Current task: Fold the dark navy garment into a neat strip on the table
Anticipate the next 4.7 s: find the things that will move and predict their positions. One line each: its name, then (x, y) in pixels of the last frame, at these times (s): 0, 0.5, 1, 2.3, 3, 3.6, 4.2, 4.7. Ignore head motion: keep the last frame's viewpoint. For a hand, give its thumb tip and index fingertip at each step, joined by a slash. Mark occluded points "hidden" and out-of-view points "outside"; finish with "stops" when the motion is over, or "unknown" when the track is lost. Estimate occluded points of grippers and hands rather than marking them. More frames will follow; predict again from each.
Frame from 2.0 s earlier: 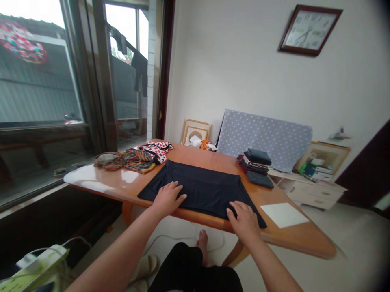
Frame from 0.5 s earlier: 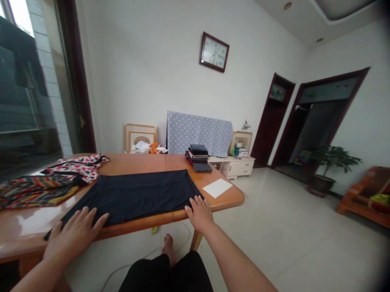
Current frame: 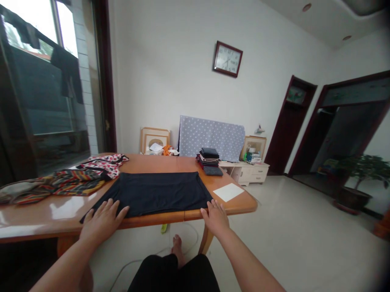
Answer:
dark navy garment: (157, 193) (159, 193) (161, 196) (162, 197) (159, 194) (155, 193) (153, 193) (149, 198)
right hand: (203, 208)/(209, 202) (206, 208)/(211, 202) (198, 212)/(202, 203) (199, 215)/(203, 206) (210, 200)/(210, 198) (210, 194)/(211, 197) (206, 178)/(206, 183) (196, 172)/(197, 174)

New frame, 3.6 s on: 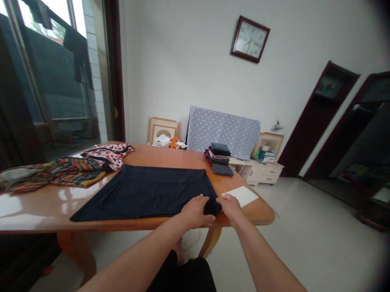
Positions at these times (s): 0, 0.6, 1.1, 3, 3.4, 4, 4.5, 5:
dark navy garment: (155, 192) (154, 192) (150, 196) (128, 203) (128, 201) (129, 205) (130, 205) (135, 202)
left hand: (214, 218)/(209, 198) (203, 191)/(208, 188) (196, 185)/(198, 185) (85, 201)/(86, 200) (78, 196)/(83, 196) (84, 202)/(85, 194) (83, 209)/(91, 198) (121, 192)/(120, 184)
right hand: (218, 199)/(220, 203) (215, 179)/(214, 184) (203, 170)/(204, 172) (123, 167)/(124, 170) (125, 173)/(125, 174) (120, 179)/(115, 178) (120, 173)/(118, 174) (119, 174)/(123, 170)

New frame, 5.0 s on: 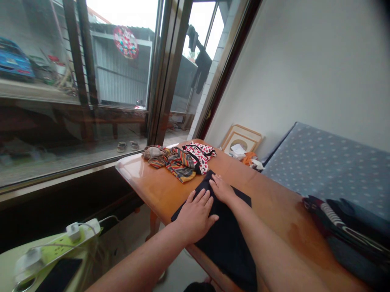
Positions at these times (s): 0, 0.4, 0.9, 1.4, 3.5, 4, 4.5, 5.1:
dark navy garment: (222, 230) (220, 225) (220, 224) (220, 221) (227, 224) (226, 223) (257, 248) (280, 270)
right hand: (211, 181)/(212, 177) (209, 180)/(211, 176) (206, 180)/(210, 175) (225, 196)/(229, 190) (260, 276)/outside (259, 280)/outside (314, 280)/(312, 287) outside

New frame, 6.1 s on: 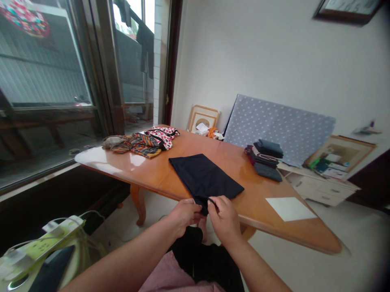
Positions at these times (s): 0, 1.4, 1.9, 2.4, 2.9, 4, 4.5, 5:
dark navy garment: (205, 178) (214, 184) (214, 183) (214, 182) (214, 179) (220, 175) (221, 164) (221, 162)
left hand: (206, 208)/(203, 207) (169, 177)/(169, 177) (184, 174)/(179, 174) (176, 174)/(176, 169) (184, 185)/(185, 180) (184, 166)/(185, 166) unknown
right hand: (212, 205)/(208, 202) (245, 211)/(242, 203) (244, 211)/(242, 203) (244, 212)/(241, 204) (248, 203)/(245, 198) (256, 186)/(253, 185) (280, 163)/(278, 162) (274, 149)/(273, 149)

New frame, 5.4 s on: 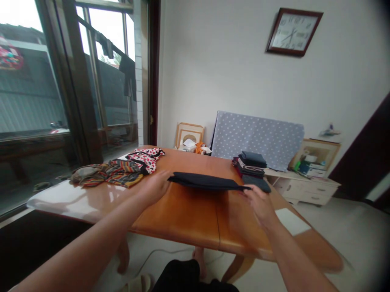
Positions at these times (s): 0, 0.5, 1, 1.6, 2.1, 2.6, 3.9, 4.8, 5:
dark navy garment: (204, 182) (200, 202) (198, 202) (200, 205) (199, 204) (199, 202) (200, 202) (203, 207) (203, 207)
left hand: (169, 181)/(175, 179) (166, 216)/(170, 207) (168, 205)/(169, 206) (172, 191)/(170, 195) (176, 181)/(175, 178) (182, 210)/(186, 210) (186, 212)/(189, 211) (175, 184)/(177, 186) (174, 178)/(174, 177)
right hand: (245, 190)/(242, 188) (239, 229)/(235, 223) (235, 228)/(233, 222) (230, 214)/(226, 212) (228, 188)/(228, 185) (223, 215)/(219, 214) (216, 216)/(213, 209) (235, 197)/(234, 198) (234, 197)/(233, 198)

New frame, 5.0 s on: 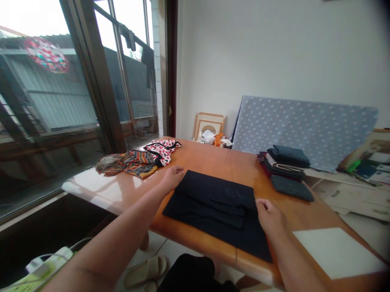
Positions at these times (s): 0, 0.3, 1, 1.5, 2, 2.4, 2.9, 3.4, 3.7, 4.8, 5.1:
left hand: (185, 173)/(186, 172) (189, 181)/(192, 174) (186, 185)/(193, 179) (180, 198)/(182, 196) (176, 201)/(180, 198) (175, 203)/(182, 195) (172, 204)/(179, 199) (170, 206)/(176, 202) (161, 201)/(166, 200) (199, 210)/(199, 195) (200, 215)/(200, 198)
right hand: (259, 202)/(257, 203) (260, 201)/(256, 202) (261, 202)/(257, 202) (260, 203)/(256, 201) (234, 203)/(228, 191) (234, 204)/(226, 190) (251, 227)/(247, 222) (261, 253)/(256, 248) (262, 257)/(255, 247) (269, 267)/(263, 256) (277, 265)/(269, 256)

